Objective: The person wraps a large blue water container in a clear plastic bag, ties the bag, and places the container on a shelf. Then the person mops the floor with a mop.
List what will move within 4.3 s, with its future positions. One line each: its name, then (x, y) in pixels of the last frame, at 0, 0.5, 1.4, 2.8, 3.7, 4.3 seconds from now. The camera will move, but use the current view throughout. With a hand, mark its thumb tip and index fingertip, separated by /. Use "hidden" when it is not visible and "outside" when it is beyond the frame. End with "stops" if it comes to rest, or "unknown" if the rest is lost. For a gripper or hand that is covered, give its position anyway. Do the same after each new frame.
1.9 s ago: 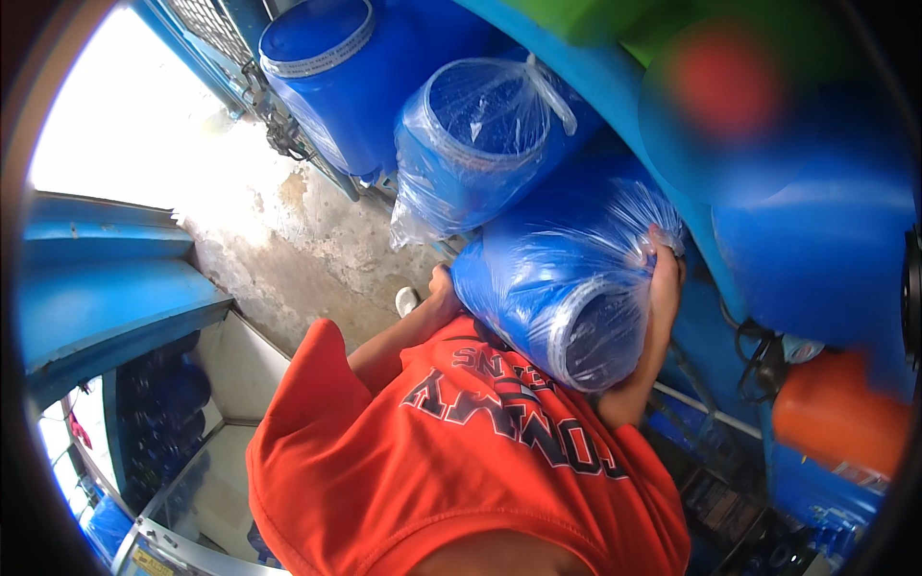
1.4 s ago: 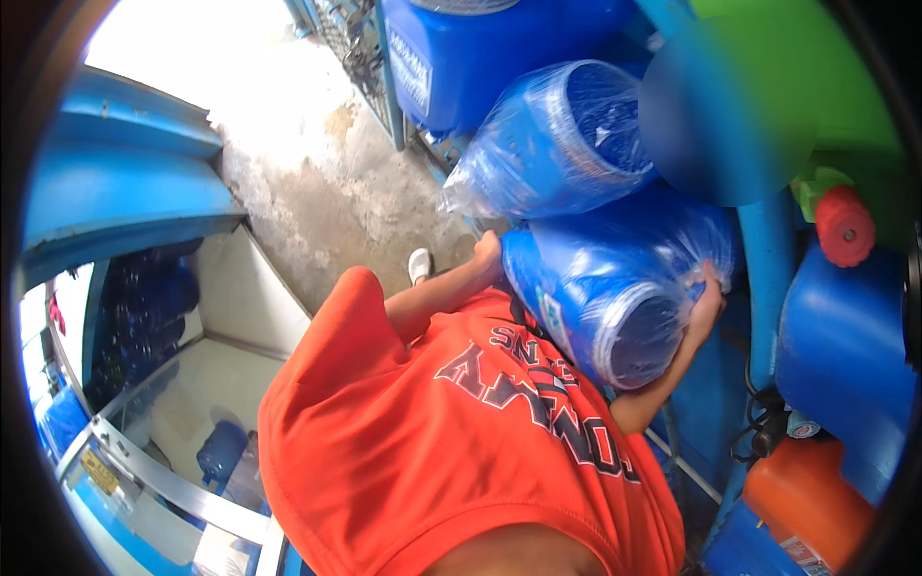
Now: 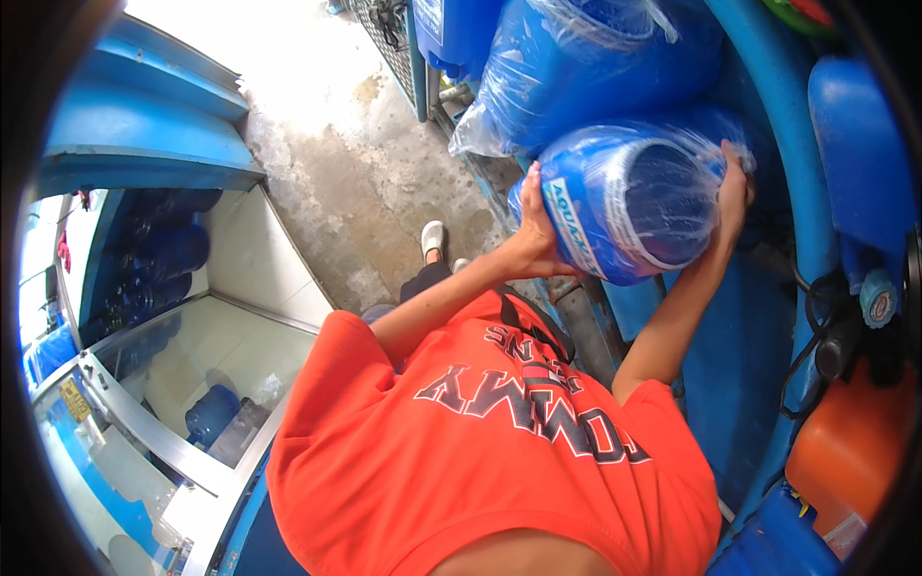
clear plastic bag: (634, 190) (643, 187) (625, 190) (607, 180) stops
left hand: (582, 275)/(531, 170) (557, 231)/(548, 161) (510, 213)/(515, 210) (516, 219)/(513, 222) (512, 222)/(512, 230) (511, 221)/(509, 229)
right hand: (727, 146)/(714, 153) (736, 266)/(722, 239) (508, 215)/(508, 212) (515, 225)/(509, 223) (514, 228)/(510, 230) (513, 229)/(505, 225)

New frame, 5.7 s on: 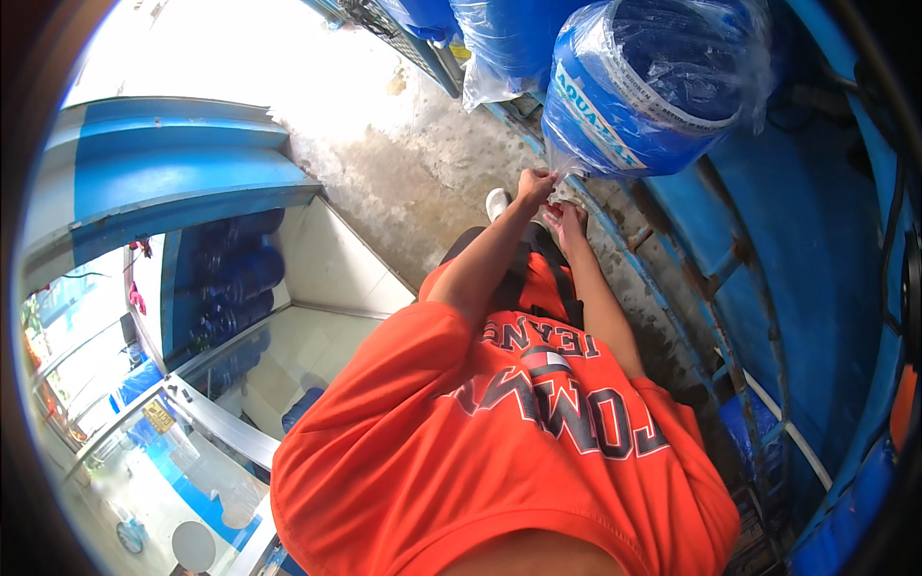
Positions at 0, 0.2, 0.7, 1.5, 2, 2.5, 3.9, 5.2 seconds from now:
metal-framed glass door: (202, 425) (202, 425) (202, 425) (202, 425) (149, 414) (162, 419) (205, 464) (200, 462)
left hand: (555, 172)/(556, 178) (527, 182)/(524, 182) (402, 259)/(407, 256) (257, 317)/(256, 313) (160, 455)/(160, 454) (159, 448)/(157, 448) (195, 494)/(194, 504) (189, 492)/(192, 504)
right hand: (559, 201)/(556, 200) (565, 206)/(564, 203) (579, 233)/(579, 233) (351, 174)/(355, 175) (306, 253)/(311, 250) (271, 266)/(278, 260) (127, 341)/(125, 339) (131, 338)/(132, 336)

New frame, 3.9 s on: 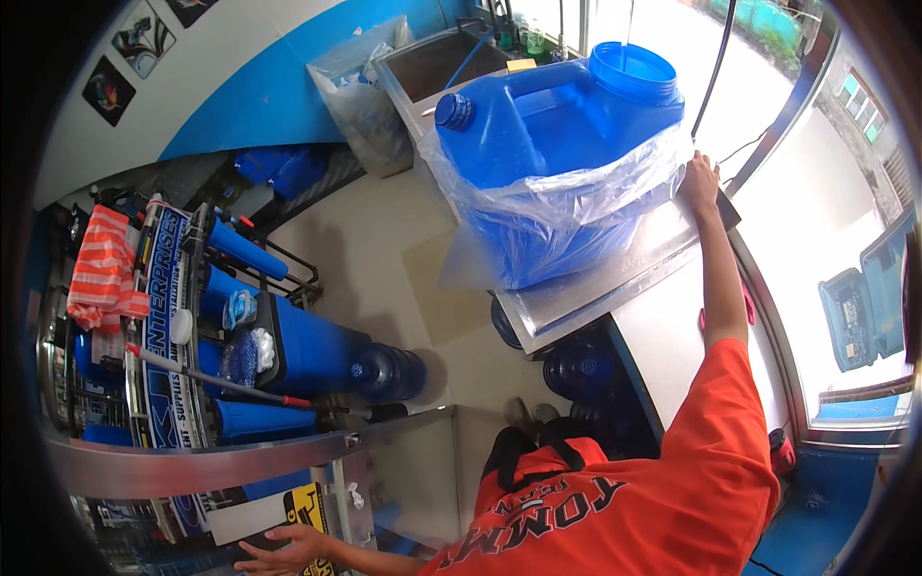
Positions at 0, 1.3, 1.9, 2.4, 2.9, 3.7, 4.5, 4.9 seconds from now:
metal-framed glass door: (339, 504) (341, 484) (339, 528) (320, 511) (307, 522) (360, 501) (503, 551) (503, 551)
mop with grey and red handle: (259, 393) (259, 393) (259, 393) (259, 393) (259, 393) (242, 389) (250, 385) (294, 378)
left hand: (263, 535)/(237, 541) (262, 536)/(235, 543) (259, 536)/(236, 544) (255, 535)/(235, 547) (253, 540)/(239, 558) (309, 473)/(325, 491) (329, 436)/(332, 463) (303, 375)/(302, 385)
right hand: (689, 170)/(693, 161) (675, 161)/(676, 159) (678, 214)/(685, 210) (430, 387)/(425, 383) (239, 349)/(227, 337) (183, 381)/(186, 380) (173, 367)/(174, 363) (148, 287)/(155, 294)

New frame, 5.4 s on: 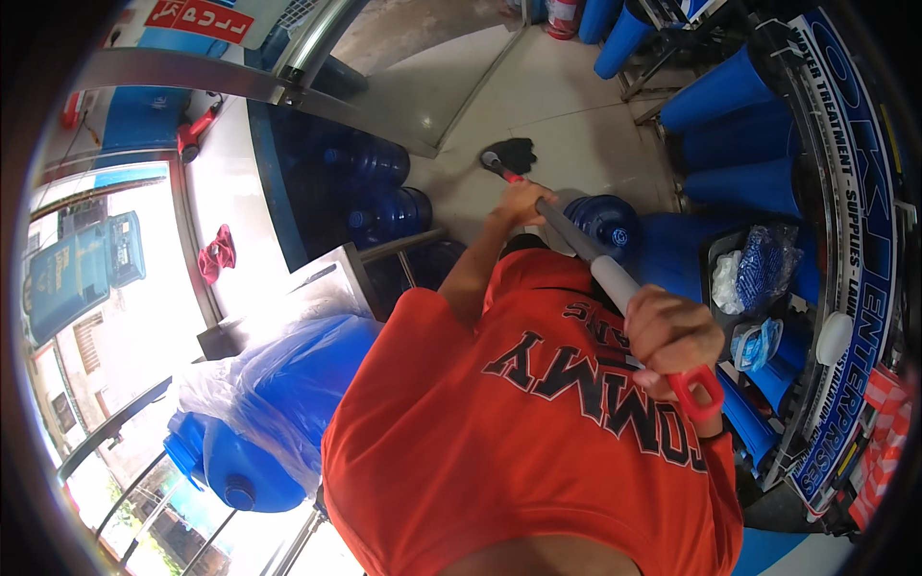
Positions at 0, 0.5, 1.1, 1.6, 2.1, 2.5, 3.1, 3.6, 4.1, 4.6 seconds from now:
mop with grey and red handle: (559, 223) (563, 214) (631, 283) (519, 198) (449, 147) (594, 227) (647, 280) (523, 108) (490, 40) outside
left hand: (544, 214)/(545, 205) (553, 194)/(536, 194) (615, 272)/(608, 268) (502, 200)/(491, 178) (460, 155)/(422, 134) (584, 230)/(581, 218) (620, 267)/(618, 259) (533, 166)/(512, 132) (509, 57)/(498, 37) outside
right hand: (623, 377)/(650, 365) (696, 327)/(700, 320) (763, 452)/(766, 434) (617, 310)/(626, 311) (513, 206)/(518, 209) (759, 389)/(747, 368) (768, 451)/(742, 438) (618, 183)/(615, 190) outside/(586, 16) unknown

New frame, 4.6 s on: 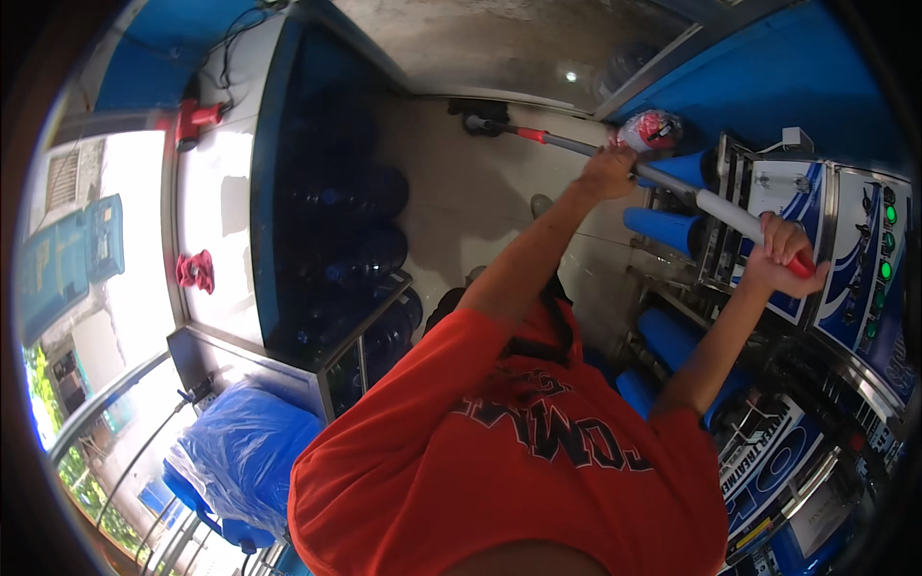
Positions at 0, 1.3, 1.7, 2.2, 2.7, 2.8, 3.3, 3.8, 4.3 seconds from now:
mop with grey and red handle: (627, 166) (492, 250) (471, 369) (487, 260) (460, 257) (449, 293) (466, 424) (447, 346) (454, 138)
left hand: (633, 177)/(629, 164) (494, 263)/(482, 268) (486, 364)/(474, 361) (520, 229)/(516, 211) (481, 236)/(477, 221) (473, 269)/(467, 256) (495, 387)/(485, 385) (486, 289)/(482, 274) (490, 123)/(486, 118)
right hand: (826, 266)/(787, 263) (522, 94)/(541, 154) (468, 335)/(490, 342) (540, 12)/(599, 65) outside (323, 116)/(378, 112) (384, 417)/(418, 413) (335, 364)/(451, 346) (544, 197)/(569, 196)

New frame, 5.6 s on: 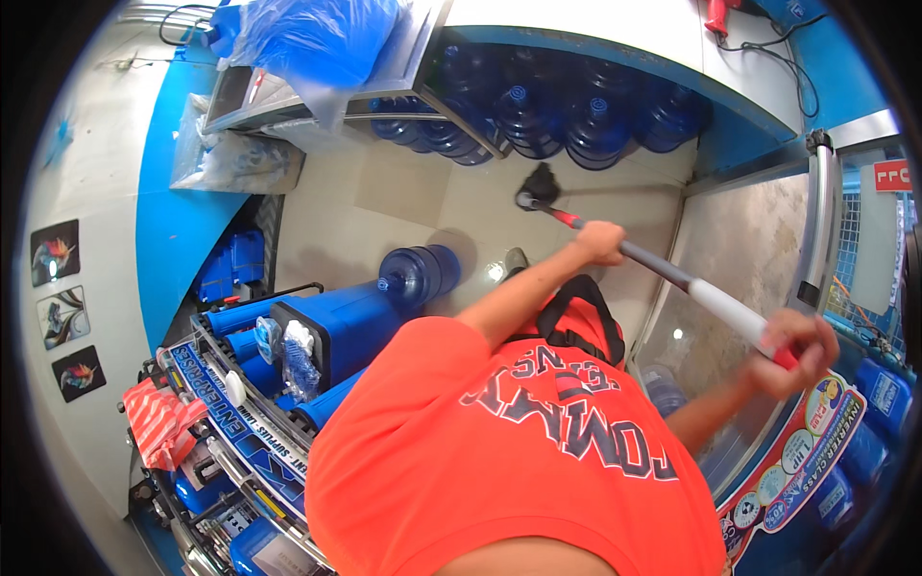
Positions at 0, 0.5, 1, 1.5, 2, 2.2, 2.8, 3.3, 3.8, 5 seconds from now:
mop with grey and red handle: (627, 249) (419, 236) (305, 217) (348, 171) (345, 176) (318, 205) (281, 238) (284, 199) (280, 177) (215, 203)
left hand: (614, 255)/(614, 250) (441, 247)/(416, 225) (380, 221)/(354, 218) (404, 154)/(400, 159) (416, 169)/(415, 168) (378, 201)/(377, 193) (320, 236)/(310, 235) (334, 187)/(334, 199) (333, 174)/(329, 185) (278, 207)/(263, 214)
right hand: (818, 359)/(822, 318) (455, 279)/(456, 279) (343, 220)/(356, 222) (332, 110)/(348, 112) (279, 88)/(309, 92) (265, 147)/(285, 146) (259, 204)/(271, 207) (245, 158)/(257, 160) (237, 143)/(251, 150) (229, 179)/(232, 178)

